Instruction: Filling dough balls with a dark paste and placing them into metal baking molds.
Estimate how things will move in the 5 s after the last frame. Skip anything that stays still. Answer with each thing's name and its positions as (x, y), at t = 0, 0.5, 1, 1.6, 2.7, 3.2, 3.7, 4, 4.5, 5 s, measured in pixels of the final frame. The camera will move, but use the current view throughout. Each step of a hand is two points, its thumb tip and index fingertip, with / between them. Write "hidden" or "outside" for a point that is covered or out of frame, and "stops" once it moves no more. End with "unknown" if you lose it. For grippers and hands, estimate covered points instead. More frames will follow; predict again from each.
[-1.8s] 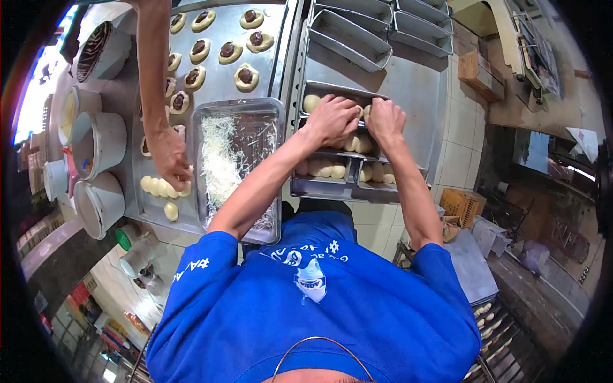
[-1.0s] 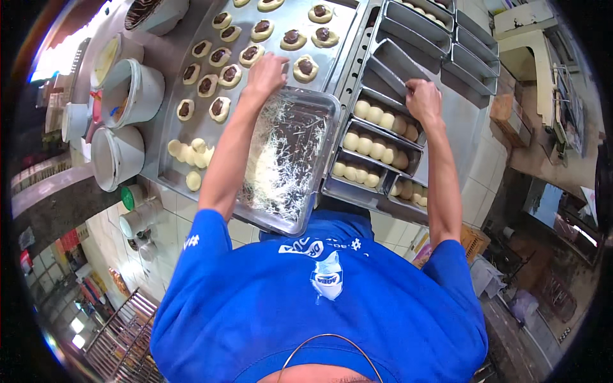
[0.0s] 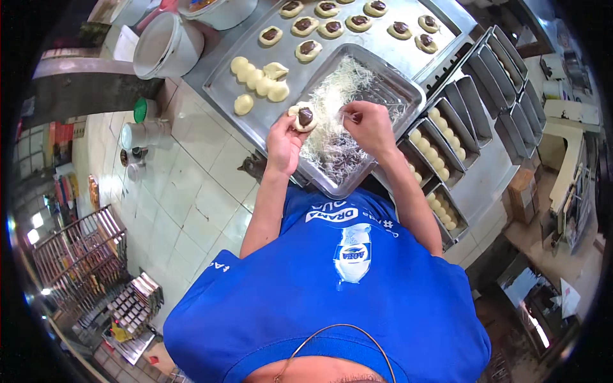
dough piece with dark filling: (305, 117) (316, 124) (325, 119) (335, 120) (331, 140) (292, 138) (278, 131) (307, 134) (451, 129) (460, 107)
left hand: (290, 118)/(300, 109) (305, 120)/(313, 112) (321, 123)/(323, 104) (333, 131)/(333, 106) (333, 145)/(340, 121) (284, 117)/(311, 121) (297, 107)/(309, 133) (316, 113)/(331, 129) (438, 113)/(435, 135) (452, 100)/(441, 104)
right hand: (344, 123)/(343, 113) (338, 128)/(334, 115) (344, 118)/(342, 104) (347, 133)/(346, 113) (339, 149)/(337, 140) (309, 150)/(305, 139) (300, 146)/(290, 137) (322, 150)/(311, 141) (433, 135)/(439, 123) (448, 110)/(450, 109)

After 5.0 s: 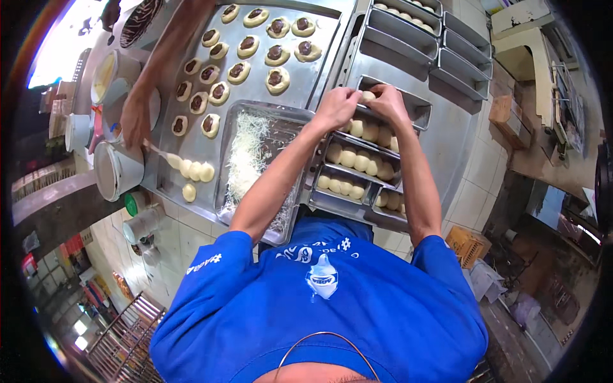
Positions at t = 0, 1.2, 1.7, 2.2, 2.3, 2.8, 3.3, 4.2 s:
dough piece with dark filling: (367, 98) (351, 97) stops
dough piece with dark filling: (278, 79) (189, 129) (222, 185) (223, 183) (222, 181) (231, 192) (211, 194) (224, 218)
left hand: (358, 94)/(352, 101) (186, 139)/(191, 120) (217, 189)/(226, 176) (233, 177)/(238, 166) (233, 177)/(233, 164) (232, 186)/(234, 175) (212, 191)/(206, 173) (236, 216)/(223, 195)
right hand: (366, 101)/(371, 96) (265, 187)/(260, 180) (257, 180)/(253, 172) (241, 180)/(236, 171) (238, 181)/(234, 171) (237, 183)/(229, 172) (233, 202)/(225, 190) (245, 216)/(234, 214)

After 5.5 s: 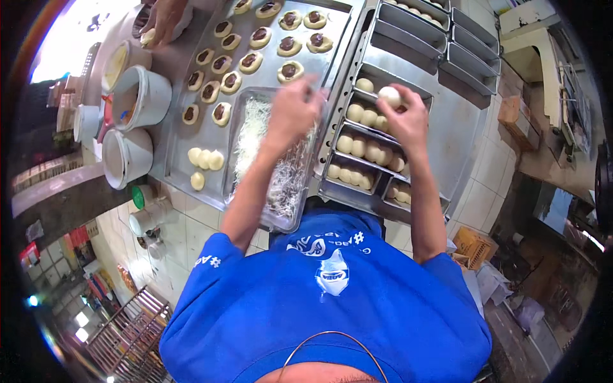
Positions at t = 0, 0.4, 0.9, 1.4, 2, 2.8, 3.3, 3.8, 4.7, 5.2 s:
dough piece with dark filling: (389, 98) (378, 91) stops
dough piece with dark filling: (251, 62) (248, 64) (207, 109) (237, 188) (233, 171) (236, 175) (252, 196) (264, 196) (297, 204) (328, 183)
left hand: (325, 94)/(317, 82) (278, 73)/(282, 65) (195, 123)/(192, 101) (225, 194)/(235, 179) (233, 173)/(235, 159) (231, 180)/(237, 163) (256, 200)/(254, 181) (271, 200)/(261, 178) (289, 175)/(312, 190) (318, 145)/(342, 159)
right hand: (383, 102)/(392, 89) (379, 95)/(381, 90) (296, 119)/(289, 97) (281, 181)/(279, 179) (243, 171)/(239, 157) (244, 187)/(237, 172) (264, 204)/(262, 189) (281, 194)/(270, 187) (314, 210)/(307, 205) (343, 187)/(336, 183)

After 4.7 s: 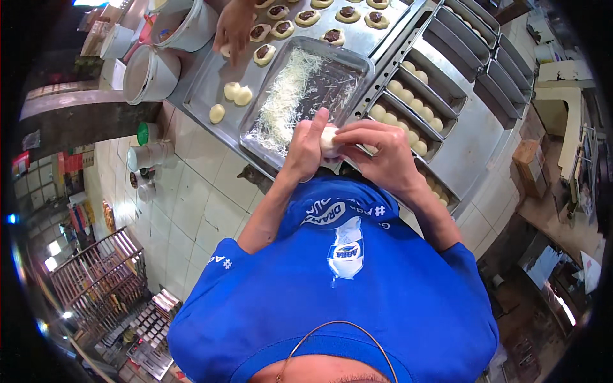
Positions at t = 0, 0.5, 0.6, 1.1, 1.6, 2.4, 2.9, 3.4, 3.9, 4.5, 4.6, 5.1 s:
dough piece with dark filling: (329, 140) (366, 126) (373, 119) (442, 93) (429, 90) (431, 83) stops
dough piece with dark filling: (332, 37) (332, 37) (332, 37) (332, 37) (332, 37) (300, 11) (248, 117) (266, 100) (263, 103) (269, 99) (258, 96) (279, 118)
left hand: (327, 113)/(343, 136) (366, 91)/(382, 114) (375, 89)/(391, 115) (426, 72)/(413, 59) (373, 40)/(373, 33) (296, 17)/(292, 4) (235, 122)/(245, 111) (272, 104)/(272, 88) (260, 108)/(261, 91) (274, 107)/(274, 90) (263, 103)/(260, 88) (279, 128)/(284, 109)
right hand: (343, 153)/(339, 143) (380, 136)/(376, 127) (390, 130)/(389, 119) (439, 94)/(446, 92) (431, 93)/(429, 97) (321, 104)/(325, 87) (292, 122)/(286, 113) (288, 104)/(278, 90) (287, 105)/(283, 95) (286, 109)/(281, 88) (277, 111)/(266, 92) (292, 121)/(291, 109)

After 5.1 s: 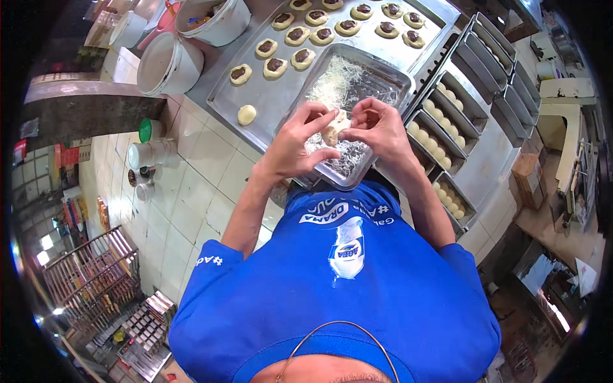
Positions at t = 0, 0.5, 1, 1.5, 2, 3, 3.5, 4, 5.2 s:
dough piece with dark filling: (335, 127) (358, 133) (372, 145) (404, 143) (440, 126) (460, 114) (465, 113) stops
dough piece with dark filling: (275, 67) (275, 67) (275, 67) (275, 67) (275, 67) (272, 69) (293, 53) (282, 119) (311, 99)
left hand: (332, 138)/(341, 119) (352, 146)/(358, 123) (357, 131)/(373, 129) (401, 114)/(411, 144) (435, 99)/(436, 117) (278, 71)/(271, 70) (284, 56)/(285, 53) (265, 127)/(277, 114) (312, 110)/(310, 93)
right hand: (345, 131)/(344, 119) (363, 146)/(359, 132) (378, 154)/(377, 142) (413, 156)/(411, 148) (445, 139)/(445, 129) (459, 117)/(457, 115) (328, 122)/(323, 111) (325, 125)/(322, 116) (329, 113)/(328, 94)

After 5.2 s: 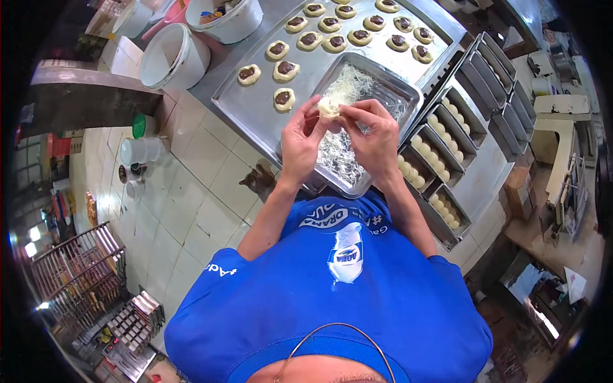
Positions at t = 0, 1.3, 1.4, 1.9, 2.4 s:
dough piece with dark filling: (329, 108) (369, 139) (373, 144) (410, 170) (465, 147)
left hand: (328, 119)/(326, 102) (356, 142)/(356, 114) (362, 138)/(364, 116) (391, 134)/(400, 152) (450, 135)/(448, 152)
right hand: (344, 123)/(344, 104) (365, 149)/(365, 142) (371, 156)/(371, 147) (408, 176)/(406, 171) (453, 149)/(456, 135)

